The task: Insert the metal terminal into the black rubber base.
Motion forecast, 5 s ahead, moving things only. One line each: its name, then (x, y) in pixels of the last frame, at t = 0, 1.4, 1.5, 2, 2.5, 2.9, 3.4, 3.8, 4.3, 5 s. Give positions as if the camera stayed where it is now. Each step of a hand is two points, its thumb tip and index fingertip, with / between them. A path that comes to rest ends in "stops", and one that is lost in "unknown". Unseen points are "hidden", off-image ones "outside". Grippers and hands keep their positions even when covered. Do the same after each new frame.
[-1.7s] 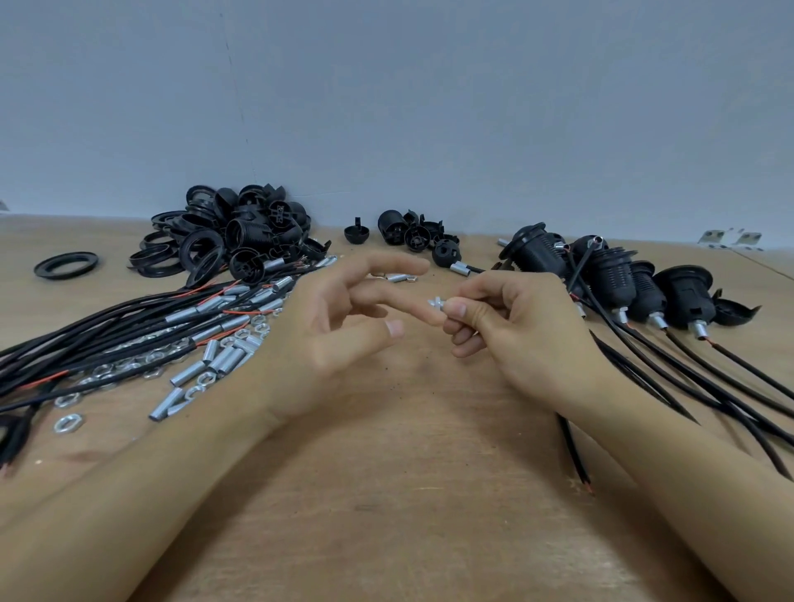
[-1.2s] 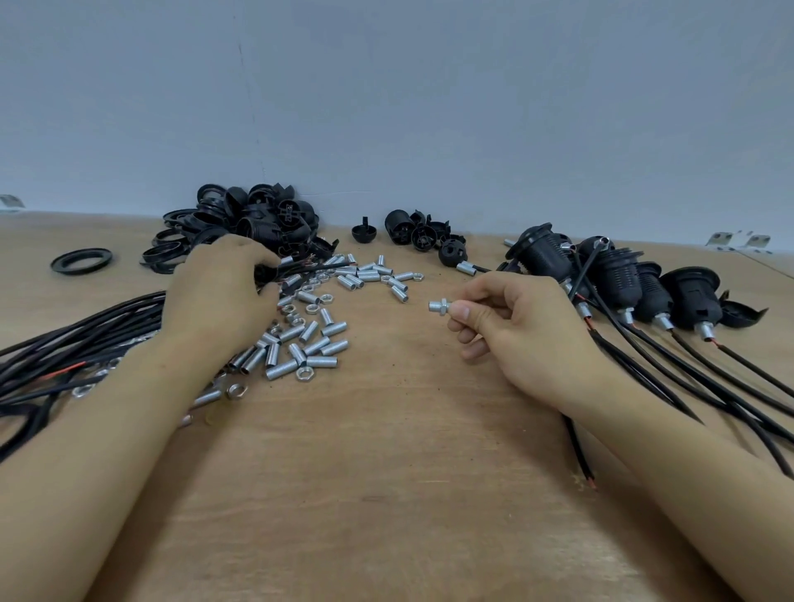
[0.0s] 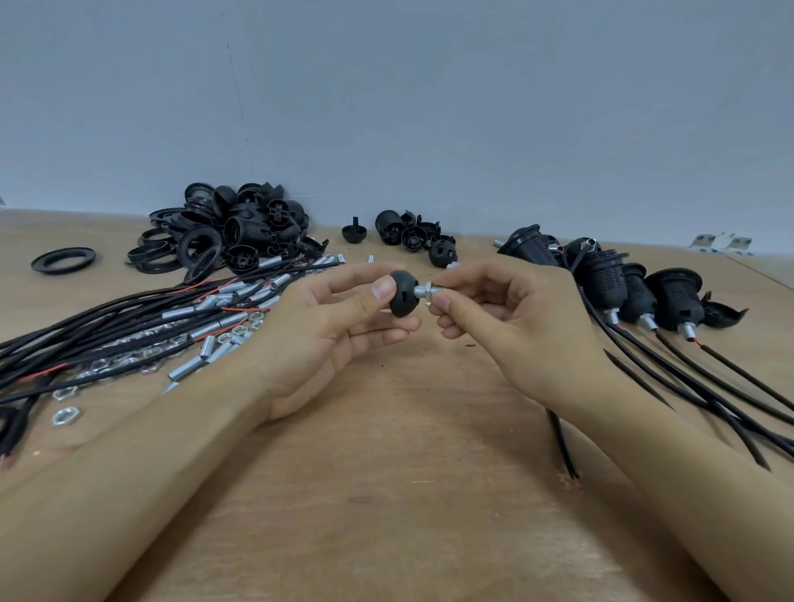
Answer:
threaded metal terminal with nut: (426, 292) (436, 296) (426, 293) (428, 294) (436, 301) (442, 300) hidden hidden hidden (458, 287)
black dome-shaped base cap: (403, 293) (410, 293) (409, 293) (409, 292) (414, 296) (416, 296) (408, 293) (411, 296) (415, 296) (439, 289)
left hand: (385, 286)/(406, 276) (405, 296)/(413, 270) (400, 297)/(413, 269) (400, 295)/(413, 270) (406, 296)/(419, 271) (406, 298)/(419, 270) (398, 301)/(406, 271) (401, 301)/(413, 275) (414, 310)/(414, 272) (156, 305)/(158, 284)
right hand: (434, 297)/(430, 285) (455, 259)/(449, 336) (435, 275)/(443, 308) (435, 274)/(440, 309) (439, 278)/(444, 342) (453, 264)/(444, 335) (427, 287)/(439, 319) (432, 284)/(439, 331) (436, 272)/(435, 327) (460, 265)/(468, 324)

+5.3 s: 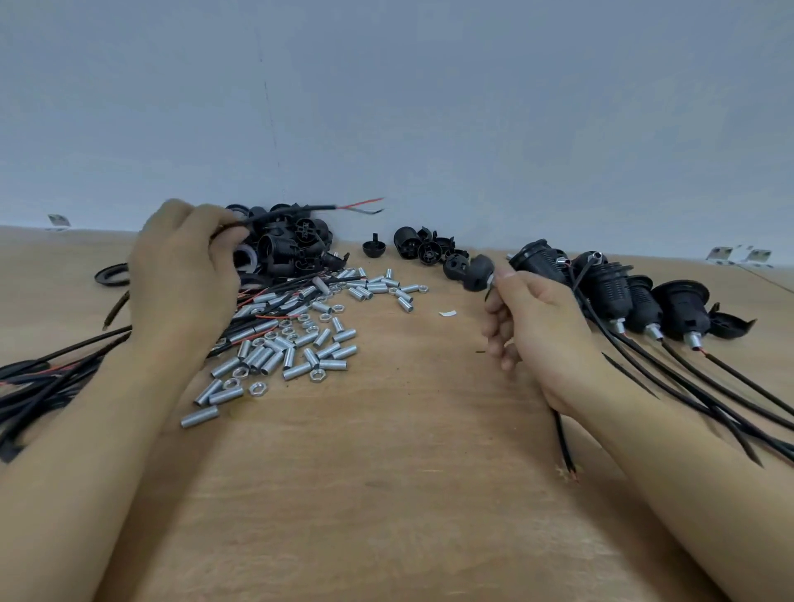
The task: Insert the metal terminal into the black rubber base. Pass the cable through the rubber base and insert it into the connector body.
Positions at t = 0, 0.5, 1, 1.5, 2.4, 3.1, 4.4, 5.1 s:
threaded metal terminal with nut: (491, 281) (485, 289) (477, 298) hidden hidden (421, 351) hidden hidden
black dome-shaped base cap: (478, 274) (503, 245) (459, 282) (452, 297) (456, 277) (408, 337) hidden (500, 381)
black two-wire cable: (236, 223) (217, 180) (303, 232) (317, 240) (321, 243) (391, 296) (454, 353) (465, 306)
left hand: (228, 222)/(229, 220) (218, 169)/(234, 179) (249, 216)/(263, 224) (274, 216)/(290, 230) (326, 221)/(334, 235) (392, 270)/(391, 280) (431, 338)/(446, 345) (379, 291)/(368, 314)
right hand: (498, 263)/(489, 310) (522, 245)/(501, 284) (478, 280)/(474, 323) (469, 290)/(471, 336) (476, 286)/(467, 313) (416, 364)/(428, 383) (441, 368)/(411, 314) (456, 308)/(432, 281)

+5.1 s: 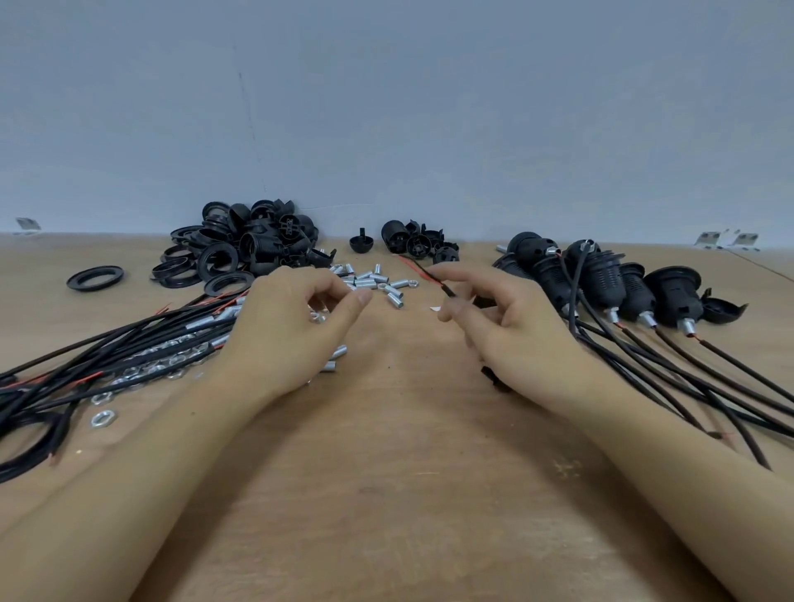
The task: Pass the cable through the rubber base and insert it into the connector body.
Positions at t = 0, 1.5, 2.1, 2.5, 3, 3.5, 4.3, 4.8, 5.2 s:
black dome-shaped base cap: (495, 377) (501, 369) (504, 378) (493, 376) (486, 378) (487, 378) (491, 380) (490, 365) (488, 358)
black two-wire cable: (457, 300) (482, 299) (515, 374) (471, 291) (462, 299) (467, 301) (476, 307) (477, 290) (494, 303)
black threaded connector body: (261, 248) (389, 256) (431, 301) (416, 304) (391, 304) (376, 295) (384, 294) (389, 286) (392, 295)
left hand: (366, 288)/(356, 313) (379, 250)/(388, 256) (446, 307)/(468, 309) (460, 320)/(456, 303) (458, 317)/(456, 311) (465, 329)/(441, 326) (432, 298)/(423, 300) (413, 257)/(429, 292) (424, 318)/(416, 287)
right hand: (447, 303)/(421, 276) (450, 280)/(452, 290) (461, 282)/(456, 293) (451, 284)/(443, 292) (440, 296)/(434, 307) (440, 294)/(436, 305) (441, 293)/(442, 307) (447, 282)/(444, 288) (442, 290)/(437, 291)

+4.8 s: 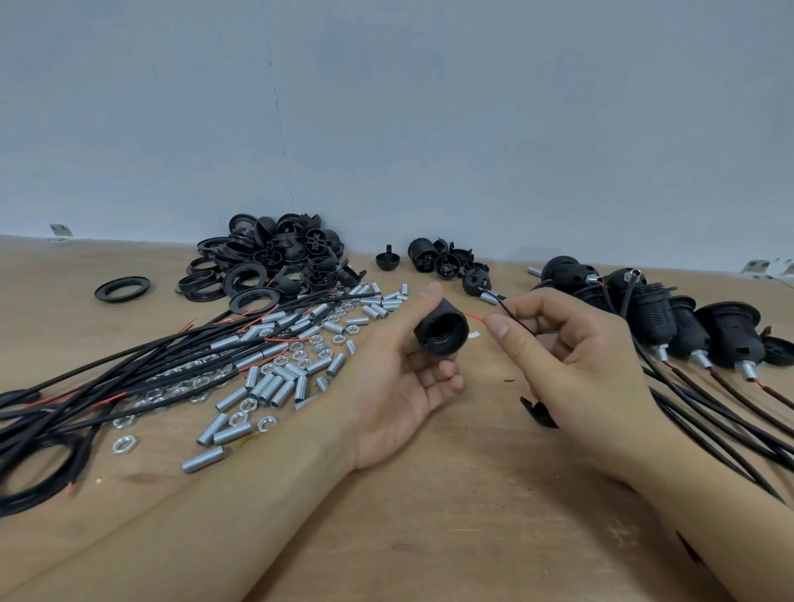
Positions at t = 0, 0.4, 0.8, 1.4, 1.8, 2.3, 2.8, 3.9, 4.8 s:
black two-wire cable: (527, 329) (545, 343) (544, 353) (529, 366) (526, 366) (524, 370) (521, 371) (539, 360) (540, 362)
black threaded connector body: (440, 329) (436, 333) (431, 347) (439, 359) stops
left hand: (456, 288)/(469, 323) (460, 350)/(455, 318) (451, 367)/(448, 331) (454, 373)/(456, 346) (459, 386)/(471, 358) (455, 385)/(465, 367) (456, 389)/(467, 367) (459, 388)/(446, 345) (466, 389)/(449, 350)
right hand: (493, 317)/(490, 325) (487, 325)/(482, 327) (469, 337)/(466, 334) (467, 347)/(451, 333) (457, 356)/(459, 359) (457, 361)/(459, 366) (458, 357)/(460, 363) (474, 336)/(454, 314) (470, 341)/(466, 345)

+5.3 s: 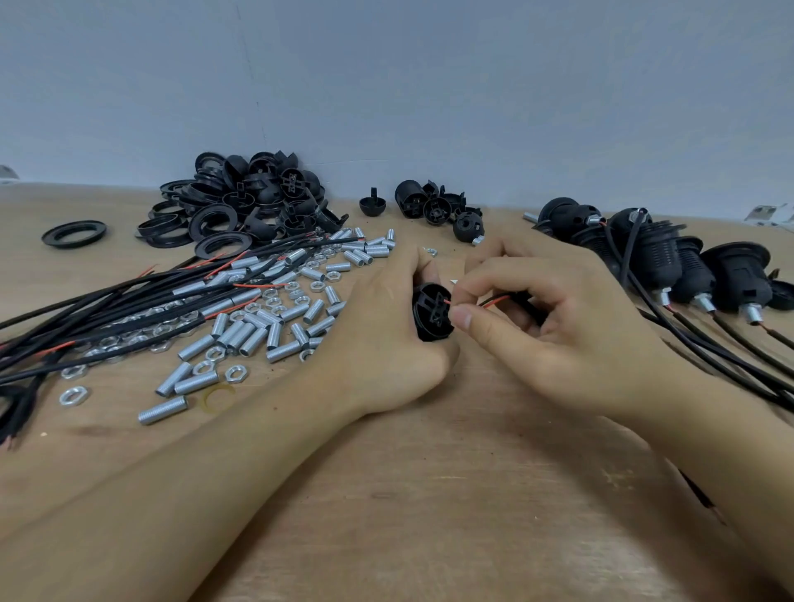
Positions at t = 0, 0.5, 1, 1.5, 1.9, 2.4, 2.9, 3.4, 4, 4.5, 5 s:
threaded metal terminal with nut: hidden hidden hidden (563, 377) (571, 383) hidden hidden hidden hidden (510, 300) (519, 313)
black dome-shaped base cap: hidden hidden hidden (541, 357) (546, 357) (514, 299) (495, 303) (478, 304) (480, 309) (482, 295) (489, 312)
black two-wire cable: (531, 310) (521, 314) (514, 307) (527, 328) (583, 390) (571, 364) (474, 297) (613, 415) (471, 308) (534, 309) (541, 318)
black threaded connector body: (432, 312) (432, 312) (425, 292) (429, 308) (426, 307) (426, 304) (425, 295) (417, 291) (421, 298) (414, 304) (425, 319)
left hand: (445, 337)/(433, 295) (446, 333)/(433, 293) (435, 321)/(450, 268) (463, 284)/(467, 307) (461, 286)/(455, 311) (459, 289)/(467, 295) (451, 276)/(450, 262) (452, 272)/(441, 259) (468, 284)/(449, 273) (455, 290)/(449, 288) (461, 281)/(460, 298)
right hand: (457, 313)/(455, 325) (444, 314)/(449, 323) (450, 294)/(450, 296) (503, 249)/(482, 239) (507, 373)/(502, 333) (489, 321)/(478, 279) (463, 330)/(441, 234) (443, 337)/(454, 284) (463, 328)/(452, 274) (462, 321)/(449, 263) (467, 332)/(438, 278)

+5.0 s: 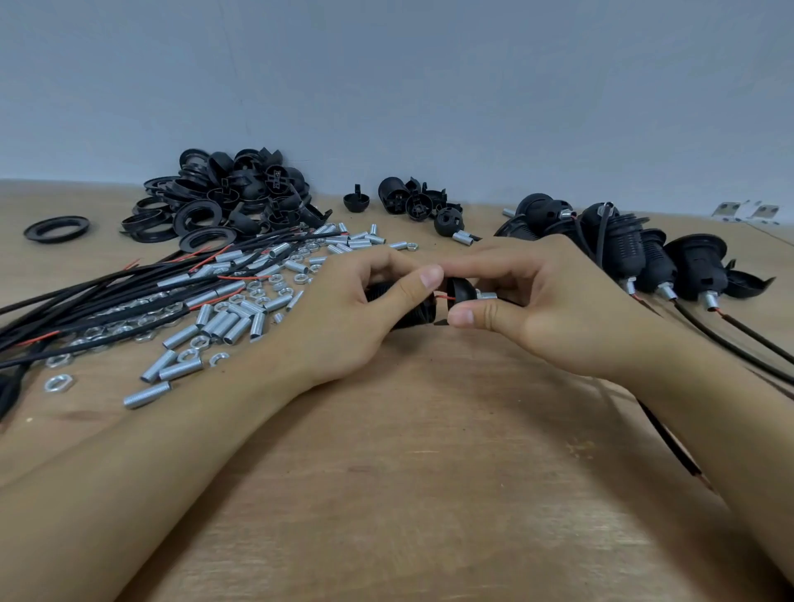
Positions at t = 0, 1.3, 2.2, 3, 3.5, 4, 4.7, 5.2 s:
threaded metal terminal with nut: (486, 295) hidden hidden hidden (463, 314) (477, 300) (494, 283) (491, 276)
black dome-shaped base cap: (459, 295) (443, 312) (438, 313) (429, 314) (435, 307) (442, 307) (468, 267) (465, 258)
black two-wire cable: (509, 302) (537, 354) (535, 363) (579, 415) (572, 403) (581, 410) (588, 400) (592, 404)
black threaded connector body: (402, 305) (402, 317) (399, 318) (402, 320) (394, 308) (403, 305) (430, 259) (424, 247)
black plastic ring: (207, 241) (207, 241) (207, 241) (207, 241) (207, 241) (244, 227) (309, 201) (369, 214)
black two-wire cable: hidden hidden hidden hidden (220, 246) (260, 238) (330, 221) (340, 271)
left hand: (435, 269)/(435, 286) (402, 236)/(433, 284) (385, 221)/(417, 288) (365, 216)/(413, 248) (385, 215)/(385, 250) (237, 232)/(241, 214) (335, 225)/(320, 213) (366, 191)/(367, 191)
right hand: (440, 316)/(411, 264) (448, 312)/(417, 288) (439, 326)/(416, 302) (415, 332)/(413, 304) (408, 326)/(416, 294) (417, 321)/(421, 290) (436, 277)/(446, 240) (435, 270)/(445, 229)

